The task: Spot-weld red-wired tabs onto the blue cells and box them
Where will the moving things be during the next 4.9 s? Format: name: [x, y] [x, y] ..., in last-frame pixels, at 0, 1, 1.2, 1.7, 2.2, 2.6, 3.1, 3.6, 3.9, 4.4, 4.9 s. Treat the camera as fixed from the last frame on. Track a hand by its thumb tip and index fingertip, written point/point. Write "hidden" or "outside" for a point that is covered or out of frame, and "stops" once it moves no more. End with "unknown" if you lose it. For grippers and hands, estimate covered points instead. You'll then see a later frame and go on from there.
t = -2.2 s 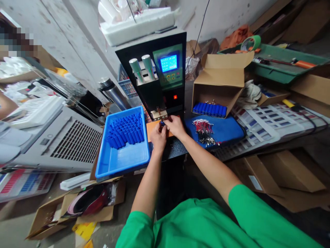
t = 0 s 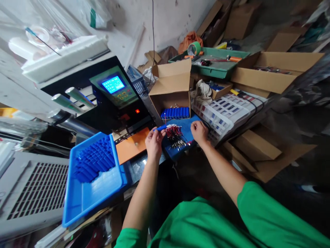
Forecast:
blue cylindrical battery cell: [161, 128] [162, 126] [164, 127] [181, 123] [193, 120] [188, 111] [188, 110] [188, 111] [186, 113] stops
left hand: [157, 129]/[157, 128] [162, 128]/[159, 125] [164, 130]/[161, 125] [181, 112]/[178, 115] [191, 112]/[190, 115] [188, 116]/[188, 109] [188, 113]/[189, 107] [185, 116]/[189, 106] [170, 123]/[170, 116] [156, 162]/[158, 160] [155, 161]/[157, 159]
right hand: [193, 124]/[192, 125] [193, 125]/[192, 125] [193, 125]/[192, 125] [193, 124]/[191, 124] [192, 125]/[192, 125] [193, 124]/[192, 125] [194, 125]/[192, 125] [194, 125]/[192, 125] [194, 124]/[192, 125] [190, 122]/[189, 123] [179, 126]/[180, 129]

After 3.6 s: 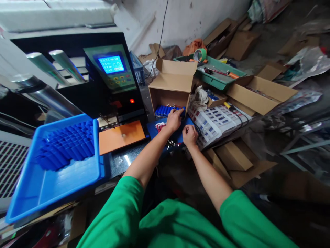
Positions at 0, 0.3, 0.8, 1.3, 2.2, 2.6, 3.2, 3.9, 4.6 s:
red-wired tab lead: hidden hidden hidden hidden [176, 125] [173, 125] [158, 124] [123, 157] [120, 150]
left hand: [179, 117]/[185, 109] [165, 121]/[166, 114] [142, 158]/[144, 157] [141, 158]/[143, 156] [142, 158]/[144, 156] [142, 158]/[144, 155] [138, 151]/[139, 146] [118, 161]/[123, 162] [86, 164]/[75, 162]
right hand: [186, 128]/[184, 127] [186, 127]/[184, 128] [183, 125]/[182, 126] [171, 126]/[172, 129] [173, 121]/[177, 125] [170, 122]/[177, 125] [156, 116]/[162, 123] [119, 151]/[122, 154] [117, 153]/[125, 153]

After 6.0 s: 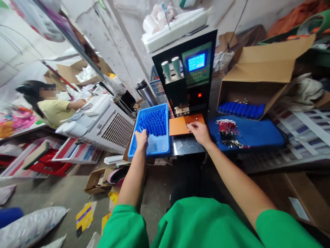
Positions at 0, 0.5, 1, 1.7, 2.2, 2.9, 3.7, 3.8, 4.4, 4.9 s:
blue cylindrical battery cell: hidden [185, 123] [195, 116] [195, 117] [191, 122] [183, 118] stops
blue cylindrical battery cell: [141, 129] [166, 113] [171, 115] stops
red-wired tab lead: [187, 126] [188, 126] [188, 123] [191, 125] [205, 126] [190, 116] [186, 115] [186, 115] [186, 115] [188, 117]
left hand: [147, 129]/[145, 126] [175, 113]/[170, 113] [177, 114]/[173, 112] [187, 118]/[186, 120] [189, 125]/[191, 123] [188, 119]/[187, 117] stops
right hand: [187, 124]/[189, 127] [187, 123]/[188, 125] [187, 121]/[188, 124] [190, 121]/[192, 125] [205, 123]/[206, 127] [190, 112]/[192, 115] [185, 111]/[185, 114] [185, 111]/[184, 114] [185, 112]/[185, 115] [187, 117]/[189, 119]

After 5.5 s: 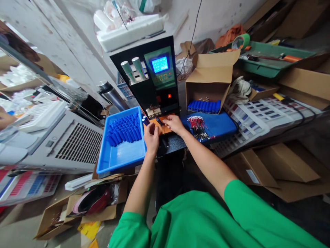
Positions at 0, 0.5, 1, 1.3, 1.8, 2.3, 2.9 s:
left hand: [159, 127]/[157, 124] [165, 133]/[165, 132] [163, 130]/[163, 131] [161, 129]/[160, 129] [165, 129]/[165, 122] [164, 128]/[166, 123] [165, 132]/[166, 123]
right hand: [161, 119]/[166, 123] [160, 118]/[166, 123] [161, 127]/[164, 127] [163, 125]/[165, 126] [165, 119]/[169, 122] stops

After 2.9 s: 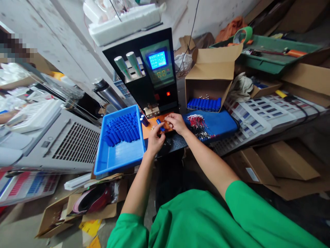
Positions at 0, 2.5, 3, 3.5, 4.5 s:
blue cylindrical battery cell: [160, 125] [156, 123] [155, 122] [155, 122] [192, 104]
red-wired tab lead: [166, 123] hidden [157, 119] [158, 120] [191, 95]
left hand: [164, 131]/[164, 123] [160, 122]/[160, 121] [160, 122]/[159, 119] [160, 122]/[160, 120] [187, 103]/[185, 105]

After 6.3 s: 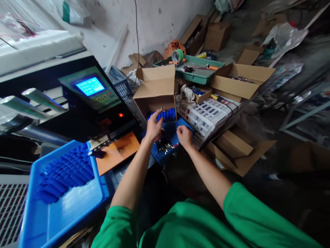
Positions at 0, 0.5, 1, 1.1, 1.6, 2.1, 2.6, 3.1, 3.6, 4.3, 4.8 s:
blue cylindrical battery cell: [97, 154] [97, 154] [97, 154] [97, 154] [97, 154] [97, 154] [97, 154] [97, 154] [96, 161] [115, 153] [115, 153]
red-wired tab lead: hidden hidden hidden [167, 134] [160, 127] [132, 161] [128, 162] [127, 169] [134, 163] [116, 149] [115, 149]
left hand: [164, 119]/[164, 111] [145, 170]/[146, 168] [144, 170]/[145, 168] [144, 170]/[146, 168] [139, 168]/[141, 165] [131, 165]/[136, 159] [130, 170]/[132, 165] [128, 174]/[130, 176] [101, 159]/[99, 160] [120, 154]/[117, 150] [119, 154]/[116, 150]
right hand: [179, 128]/[177, 129] [174, 128]/[173, 129] [167, 134]/[168, 136] [167, 133]/[168, 135] [158, 125]/[161, 125] [128, 158]/[134, 154] [125, 164]/[129, 161] [121, 175]/[127, 172] [128, 172]/[133, 170] [113, 146]/[118, 148] [111, 148]/[116, 150]

